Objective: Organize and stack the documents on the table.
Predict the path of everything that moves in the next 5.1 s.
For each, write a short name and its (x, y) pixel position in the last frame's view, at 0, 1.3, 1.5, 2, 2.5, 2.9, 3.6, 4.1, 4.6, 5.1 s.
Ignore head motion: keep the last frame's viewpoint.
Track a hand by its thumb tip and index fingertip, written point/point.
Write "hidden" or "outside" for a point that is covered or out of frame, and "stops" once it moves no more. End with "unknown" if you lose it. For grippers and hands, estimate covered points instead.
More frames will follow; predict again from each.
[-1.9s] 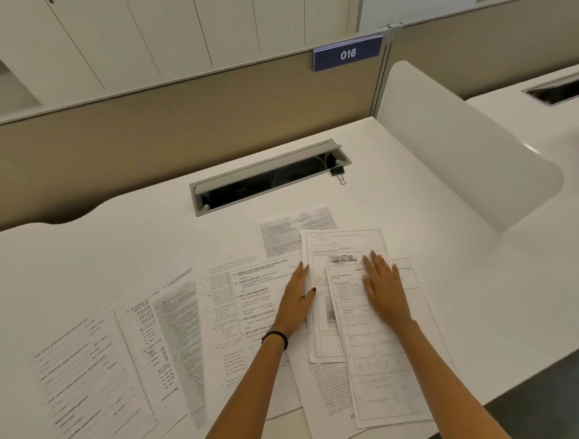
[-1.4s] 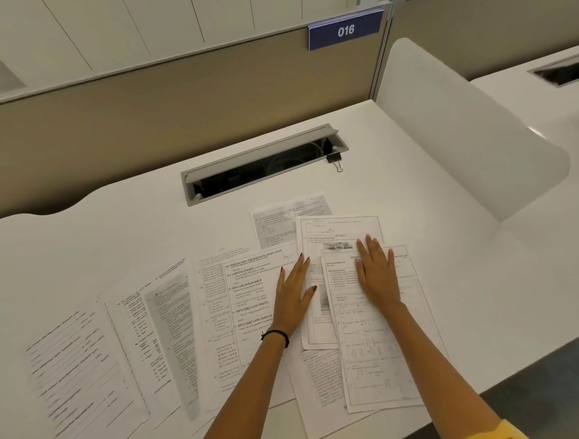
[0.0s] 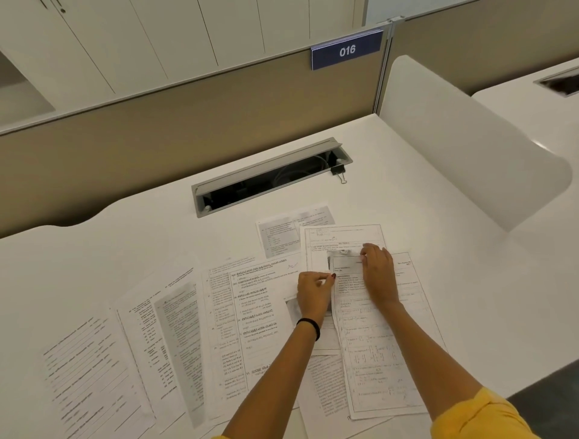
stack of papers with bordered worksheet on top: (385, 335) (355, 303) (351, 284) (349, 227) (346, 256) (359, 300) (333, 349) (307, 351) (290, 351) (290, 354)
bordered sheet with small picture: (339, 249) (341, 228) (346, 206) (368, 141) hidden hidden hidden hidden hidden hidden
worksheet with bold headings: (264, 317) (264, 317) (264, 317) (264, 317) (264, 317) (264, 317) (262, 324) (258, 312) (247, 298) (258, 270)
white sheet with text table: (223, 326) (223, 326) (223, 326) (223, 326) (223, 326) (223, 326) (223, 326) (223, 326) (200, 357) (190, 367)
left hand: (335, 273)/(333, 276) (328, 262)/(313, 238) (324, 248)/(298, 221) (305, 204)/(302, 197) (313, 255)/(313, 244) (285, 290)/(275, 273) (295, 312)/(266, 292) (270, 314)/(249, 303) (252, 311)/(228, 304) (241, 307)/(237, 302)
right hand: (367, 257)/(362, 256) (354, 250)/(356, 236) (377, 242)/(395, 228) (388, 213)/(392, 202) (371, 240)/(373, 232) (380, 256)/(387, 247) (357, 305)/(370, 284) (329, 306)/(342, 284) (307, 304)/(319, 278) (307, 299)/(318, 275)

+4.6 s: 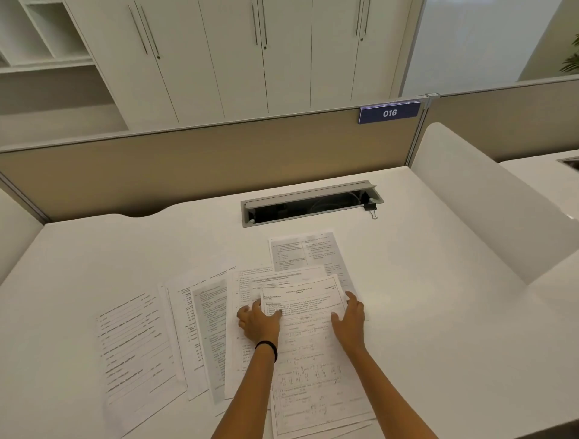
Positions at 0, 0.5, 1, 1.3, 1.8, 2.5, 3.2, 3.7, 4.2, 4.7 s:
stack of papers with bordered worksheet on top: (313, 353) (314, 354) (311, 301) (310, 272) (312, 257) (319, 246) (328, 263) (343, 295) (336, 306) (321, 311)
worksheet with bold headings: (276, 303) (291, 277) (318, 221) (321, 188) (308, 193) hidden hidden hidden hidden hidden
white sheet with text table: (239, 335) (241, 331) (277, 379) (277, 379) (277, 379) (277, 379) (277, 379) (277, 379) (277, 379) (258, 304)
sheet with grey shaded text: (211, 335) (211, 335) (211, 335) (211, 335) (211, 335) (211, 335) (211, 335) (211, 335) (211, 335) (218, 324)
left hand: (282, 311)/(262, 303) (275, 305)/(272, 301) (281, 249)/(283, 250) (276, 220)/(277, 216) (272, 226)/(247, 211) (289, 245)/(286, 240) (289, 290)/(291, 283) (285, 304)/(289, 298) (250, 297)/(241, 286) (256, 297)/(243, 284)
right hand: (333, 314)/(346, 293) (333, 309)/(345, 290) (344, 267)/(353, 256) (352, 243)/(353, 237) (337, 237)/(338, 234) (337, 247)/(341, 238) (348, 262)/(350, 259) (362, 275)/(364, 269) (363, 277)/(369, 268) (340, 289)/(347, 274)

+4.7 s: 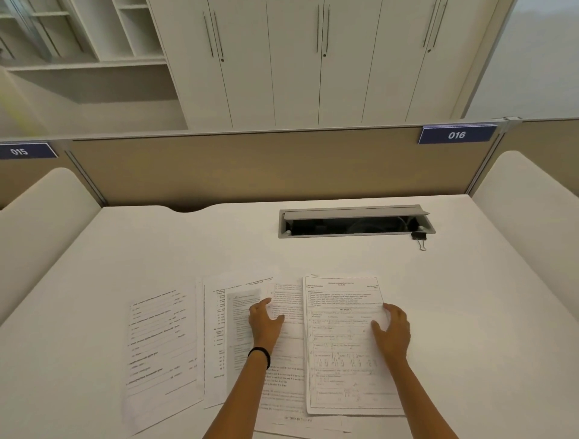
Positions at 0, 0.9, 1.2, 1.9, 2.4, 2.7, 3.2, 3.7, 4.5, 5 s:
stack of papers with bordered worksheet on top: (349, 344) (330, 348) (323, 345) (332, 321) (345, 273) (353, 262) (346, 265) (342, 294) (343, 278) (344, 295)
white sheet with text table: (288, 358) (269, 366) (265, 377) outside (281, 286) (273, 286) (270, 314) hidden hidden hidden
sheet with grey shaded text: (240, 339) (240, 334) (247, 329) (279, 372) stops
left hand: (282, 316)/(270, 299) (274, 318)/(263, 301) (284, 316)/(270, 299) (312, 304)/(300, 287) (313, 267)/(297, 247) (315, 256)/(310, 240) (307, 248)/(301, 235) (315, 247)/(301, 232) (310, 261)/(310, 257) (320, 268)/(306, 254)
right hand: (373, 324)/(384, 309) (366, 324)/(375, 311) (356, 330)/(364, 314) (359, 318)/(378, 303) (376, 278)/(383, 264) (382, 273)/(388, 264) (368, 283)/(376, 270) (365, 290)/(368, 279) (370, 284)/(368, 282) (358, 288)/(361, 280)

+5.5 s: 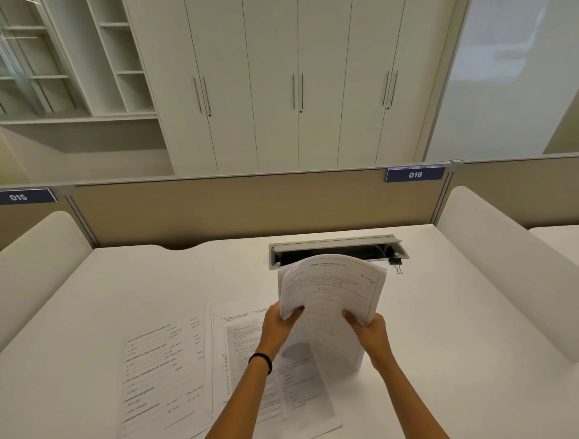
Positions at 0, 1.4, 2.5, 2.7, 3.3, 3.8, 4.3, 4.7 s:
stack of papers with bordered worksheet on top: (327, 306) (308, 370) (284, 359) (283, 354) (295, 309) (295, 277) (300, 294) (298, 293)
sheet with grey shaded text: (278, 378) (242, 377) (235, 329) (237, 314) (248, 267) (238, 260) hidden hidden
white sheet with answer lists: (220, 360) (232, 314) (230, 297) (242, 283) (283, 233) (283, 215) hidden hidden
left hand: (303, 305)/(299, 298) (240, 364)/(218, 356) (260, 346)/(239, 336) (258, 343)/(241, 329) (264, 302)/(255, 292) (267, 276)/(261, 268) (282, 301)/(273, 287) (281, 293)/(272, 280)
right hand: (343, 311)/(344, 307) (334, 358)/(349, 335) (305, 344)/(319, 321) (309, 338)/(319, 318) (323, 300)/(326, 291) (323, 271)/(324, 269) (318, 294)/(319, 285) (317, 294)/(317, 289)

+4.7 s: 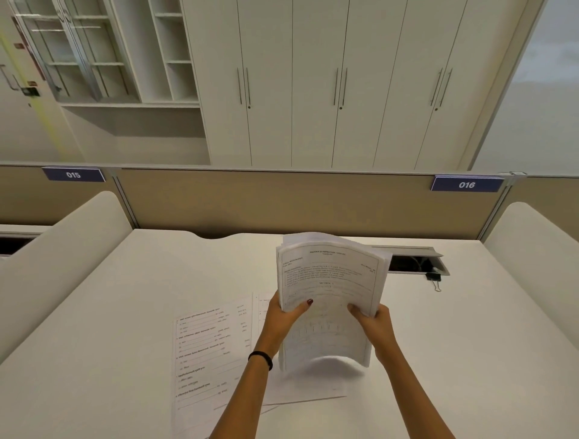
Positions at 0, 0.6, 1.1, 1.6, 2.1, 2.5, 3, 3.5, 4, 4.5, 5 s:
stack of papers with bordered worksheet on top: (328, 300) (334, 309) (338, 309) (340, 326) (343, 378) (345, 382) (319, 374) (301, 372) (302, 372) (302, 371) (307, 352)
fill-in-the-blank worksheet: (213, 362) (213, 362) (213, 362) (213, 362) (213, 362) (217, 368) (221, 361) (221, 362) (232, 357) hidden hidden
mostly blank white sheet: (303, 373) (303, 373) (303, 373) (303, 373) (303, 373) (287, 364) (272, 339) (260, 344) hidden hidden hidden
left hand: (311, 299)/(303, 284) (305, 273)/(301, 265) (313, 303)/(309, 292) (313, 302)/(310, 291) (295, 349)/(284, 332) (271, 358)/(254, 341) (267, 339)/(258, 333) (231, 345)/(222, 335) (221, 343)/(207, 335) (276, 330)/(260, 317) (281, 313)/(282, 304)
right hand: (348, 304)/(349, 299) (358, 288)/(359, 283) (359, 312)/(359, 303) (367, 311)/(368, 305) (375, 356)/(378, 346) (380, 366)/(381, 355) (351, 355)/(350, 341) (354, 352)/(363, 333) (334, 352)/(346, 334) (330, 349)/(341, 332) (339, 335)/(351, 319)

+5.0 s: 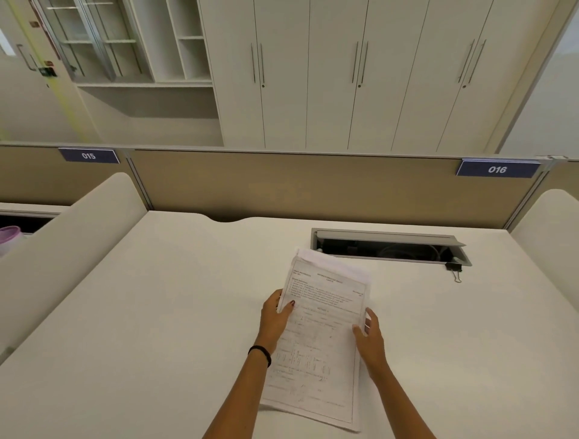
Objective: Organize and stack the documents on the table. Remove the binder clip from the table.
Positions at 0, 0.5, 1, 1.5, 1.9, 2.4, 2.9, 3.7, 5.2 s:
stack of papers with bordered worksheet on top: (318, 339) (335, 289) (334, 300) (335, 294) (338, 308) (340, 313) (339, 316) (325, 306) (271, 380)
left hand: (294, 300)/(295, 291) (299, 270)/(300, 265) (305, 283)/(299, 270) (303, 282)/(304, 273) (302, 276)/(308, 273) (300, 274)/(305, 271) (291, 248)/(299, 263) (282, 264)/(287, 265) (236, 316)/(225, 304)
right hand: (353, 323)/(365, 308) (377, 288)/(381, 280) (365, 309)/(364, 302) (366, 302)/(361, 301) (367, 298)/(368, 292) (366, 301)/(370, 290) (363, 296)/(365, 291) (354, 281)/(353, 278) (353, 331)/(347, 327)

